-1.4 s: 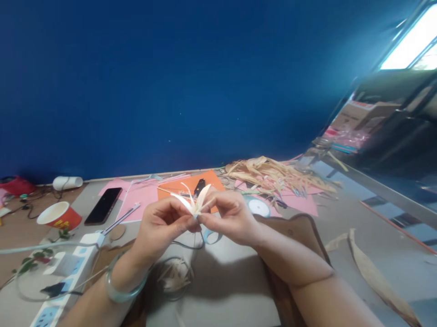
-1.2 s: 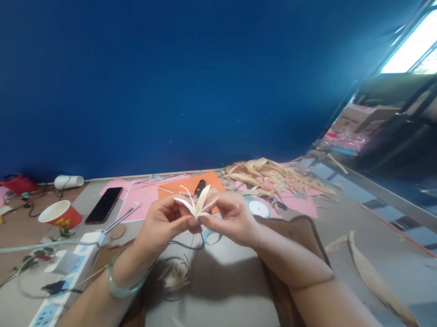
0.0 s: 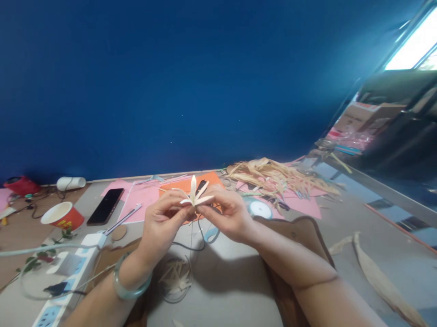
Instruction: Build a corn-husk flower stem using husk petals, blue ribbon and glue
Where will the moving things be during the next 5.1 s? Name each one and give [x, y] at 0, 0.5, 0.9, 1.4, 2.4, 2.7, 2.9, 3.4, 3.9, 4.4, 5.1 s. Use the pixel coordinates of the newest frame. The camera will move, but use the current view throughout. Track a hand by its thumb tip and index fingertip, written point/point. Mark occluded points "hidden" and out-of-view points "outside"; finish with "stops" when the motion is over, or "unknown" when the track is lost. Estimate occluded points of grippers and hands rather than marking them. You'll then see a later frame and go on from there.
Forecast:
corn-husk flower on wire stem: [193, 198] [191, 195] [190, 195] [188, 194] [185, 190] [181, 184] [184, 186] [187, 189] [189, 189] [190, 198] [186, 198]
light blue ribbon: [209, 234] [209, 233] [208, 233] [208, 233] [212, 236] [212, 235] [208, 229] [210, 226] [211, 227] [219, 232] [213, 234]
left hand: [195, 206]/[193, 210] [191, 203]/[188, 207] [192, 204]/[188, 206] [192, 202]/[189, 207] [190, 199]/[185, 200] [186, 193]/[180, 196] [189, 194]/[183, 197] [188, 198]/[185, 200] [189, 197]/[186, 200] [194, 211]/[190, 210] [190, 211]/[184, 213]
right hand: [197, 206]/[196, 211] [196, 205]/[193, 208] [196, 206]/[195, 206] [198, 204]/[194, 205] [201, 198]/[190, 207] [188, 196]/[185, 198] [186, 197]/[188, 198] [187, 199]/[191, 200] [190, 198]/[194, 199] [193, 210]/[195, 211] [187, 210]/[193, 211]

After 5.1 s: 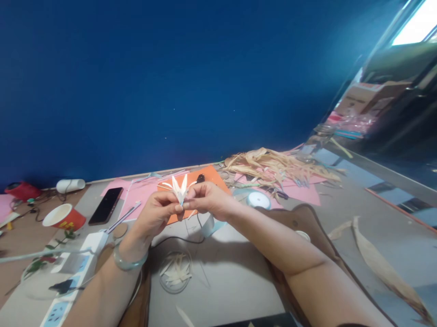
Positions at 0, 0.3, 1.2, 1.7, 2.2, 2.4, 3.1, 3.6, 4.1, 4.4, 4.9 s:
corn-husk flower on wire stem: [180, 193] [179, 194] [177, 189] [181, 188] [178, 196] [175, 199] [172, 200] [175, 192] [177, 193] [175, 193] [174, 190]
light blue ribbon: [208, 227] [208, 226] [207, 226] [214, 232] [218, 236] [217, 238] [212, 239] [207, 230] [213, 236] [213, 236] [211, 232]
left hand: [184, 206]/[179, 208] [185, 206]/[179, 206] [186, 199]/[180, 204] [182, 195]/[185, 202] [179, 208]/[181, 211] [182, 211]/[183, 212] [182, 210]/[178, 210] [184, 198]/[180, 199] [178, 203]/[178, 209] [178, 202]/[181, 202] [179, 200]/[177, 197]
right hand: [181, 205]/[189, 206] [181, 206]/[191, 205] [181, 200]/[186, 204] [183, 198]/[189, 199] [183, 212]/[191, 207] [183, 215]/[185, 212] [177, 214]/[185, 217] [179, 204]/[181, 204] [180, 206]/[189, 206] [179, 205]/[188, 206] [179, 205]/[184, 208]

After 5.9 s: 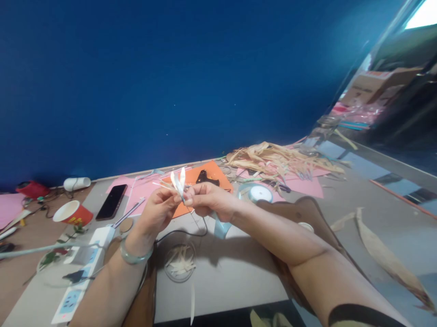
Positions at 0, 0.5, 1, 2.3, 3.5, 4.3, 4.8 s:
light blue ribbon: [221, 229] [219, 230] [215, 226] [217, 225] [226, 218] [211, 220] [214, 223]
right hand: [183, 202]/[193, 201] [182, 205]/[191, 206] [182, 198]/[188, 202] [183, 196]/[189, 197] [191, 195]/[198, 204] [194, 195]/[191, 199] [195, 202]/[198, 204]

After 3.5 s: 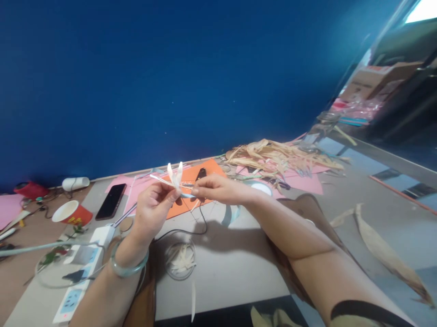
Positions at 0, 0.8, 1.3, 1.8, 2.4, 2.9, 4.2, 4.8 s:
corn-husk flower on wire stem: [175, 181] [178, 184] [182, 190] [179, 188] [156, 167] [178, 147] [182, 159] [180, 160]
light blue ribbon: [226, 216] [211, 218] [213, 221] [208, 220] [195, 217] [208, 207] [206, 210] [204, 207]
left hand: [182, 188]/[177, 193] [184, 193]/[180, 196] [187, 200]/[184, 203] [185, 196]/[183, 199] [164, 177]/[161, 177] [188, 153]/[182, 158] [190, 169]/[182, 179] [192, 169]/[181, 179]
right hand: [190, 193]/[197, 202] [193, 193]/[191, 198] [194, 200]/[197, 202] [188, 200]/[194, 202] [165, 184]/[170, 186] [186, 160]/[188, 162] [187, 174]/[196, 175] [185, 177]/[194, 180]

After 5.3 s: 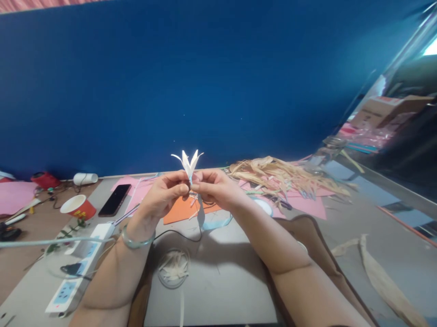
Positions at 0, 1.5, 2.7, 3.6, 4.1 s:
right hand: [189, 186]/[199, 187] [187, 186]/[199, 188] [186, 192]/[191, 193] stops

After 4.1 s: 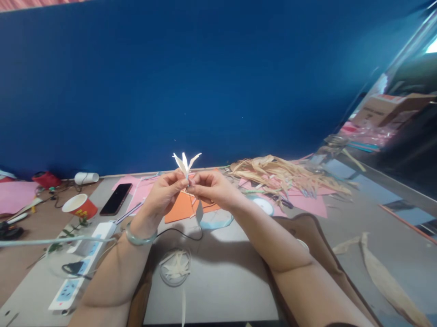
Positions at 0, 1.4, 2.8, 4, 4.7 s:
corn-husk flower on wire stem: [186, 168] [183, 168] [185, 168] [183, 167] [192, 159]
light blue ribbon: [202, 221] [207, 214] [206, 214] [203, 216] [207, 216]
right hand: [187, 189]/[193, 190] [195, 187]/[198, 186] [191, 186]/[194, 187] [183, 185]/[188, 185] [191, 177]/[195, 178]

